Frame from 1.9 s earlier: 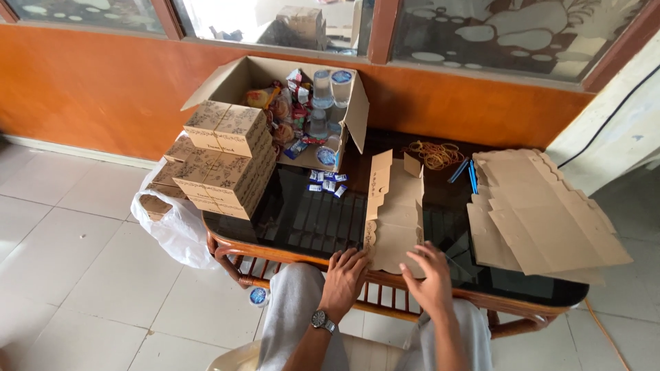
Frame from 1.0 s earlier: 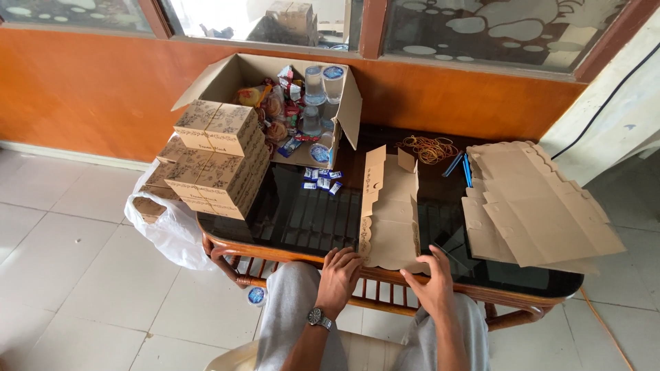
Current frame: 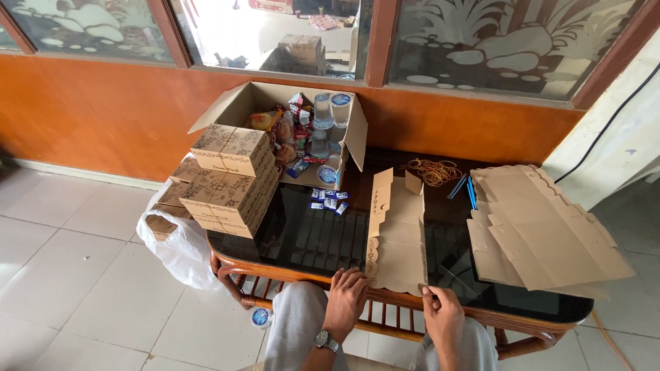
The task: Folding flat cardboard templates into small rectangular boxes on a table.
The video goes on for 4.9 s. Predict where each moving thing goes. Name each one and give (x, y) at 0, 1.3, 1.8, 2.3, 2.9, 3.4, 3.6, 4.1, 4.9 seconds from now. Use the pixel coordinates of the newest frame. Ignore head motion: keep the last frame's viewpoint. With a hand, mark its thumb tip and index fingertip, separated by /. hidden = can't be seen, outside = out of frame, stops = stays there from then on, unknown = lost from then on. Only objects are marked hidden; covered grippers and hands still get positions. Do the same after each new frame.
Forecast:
left hand: (366, 287)/(370, 284) (368, 280)/(371, 275) (372, 283)/(379, 278) (374, 278)/(374, 271) (370, 273)/(373, 268) (372, 273)/(373, 270) (375, 272)/(374, 271) (397, 279)/(373, 269) (367, 278)/(375, 270)
right hand: (426, 292)/(426, 289) (426, 296)/(423, 288) (424, 298)/(421, 288) (424, 290)/(423, 281) (426, 285)/(429, 275) (426, 282)/(430, 280) (425, 284)/(427, 281) (410, 283)/(428, 282) (433, 292)/(430, 283)

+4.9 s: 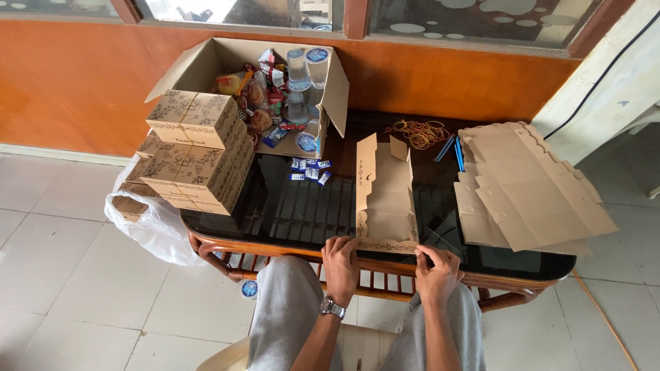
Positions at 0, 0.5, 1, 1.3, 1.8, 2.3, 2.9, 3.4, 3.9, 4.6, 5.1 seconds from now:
brown cardboard box template: (386, 197) (389, 198) (398, 208) (404, 213) (403, 229) (362, 208) (365, 207) (374, 212) (373, 211) (375, 206) (376, 204)
left hand: (352, 248)/(360, 239) (370, 262)/(363, 246) (396, 267)/(397, 260) (441, 261)/(435, 257) (378, 254)/(377, 239) (349, 266)/(352, 253) (354, 273)/(355, 253) (349, 272)/(352, 254) (348, 267)/(347, 244) (344, 242)/(344, 241) (343, 239)/(341, 237)
right hand: (419, 256)/(417, 248) (430, 257)/(432, 245) (449, 265)/(455, 256) (410, 259)/(420, 253) (442, 247)/(441, 243) (414, 194)/(420, 187) (386, 259)/(388, 248) (402, 255)/(411, 242) (404, 266)/(396, 251) (406, 250)/(405, 247) (402, 246)/(404, 241)

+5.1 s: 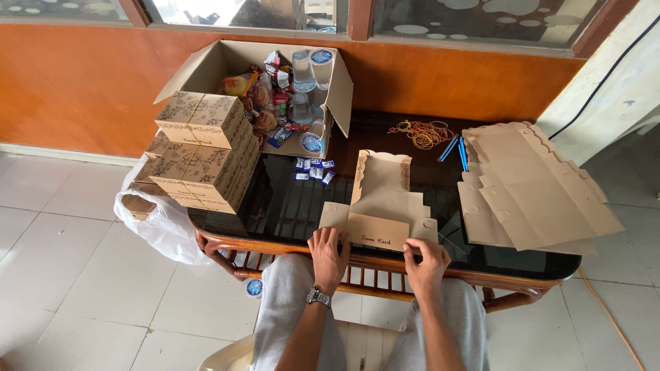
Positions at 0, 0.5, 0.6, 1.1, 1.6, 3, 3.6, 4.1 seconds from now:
left hand: (347, 239)/(344, 237) (367, 245)/(349, 239) (375, 244)/(350, 238) (363, 243)/(348, 243) (341, 243)/(342, 241) (352, 226)/(340, 235) (346, 224)/(333, 225) (349, 223)/(332, 215)
right hand: (405, 246)/(408, 240) (393, 245)/(404, 238) (390, 245)/(405, 237) (399, 248)/(410, 236) (411, 252)/(409, 242) (410, 238)/(421, 240) (414, 236)/(438, 235) (417, 236)/(423, 231)

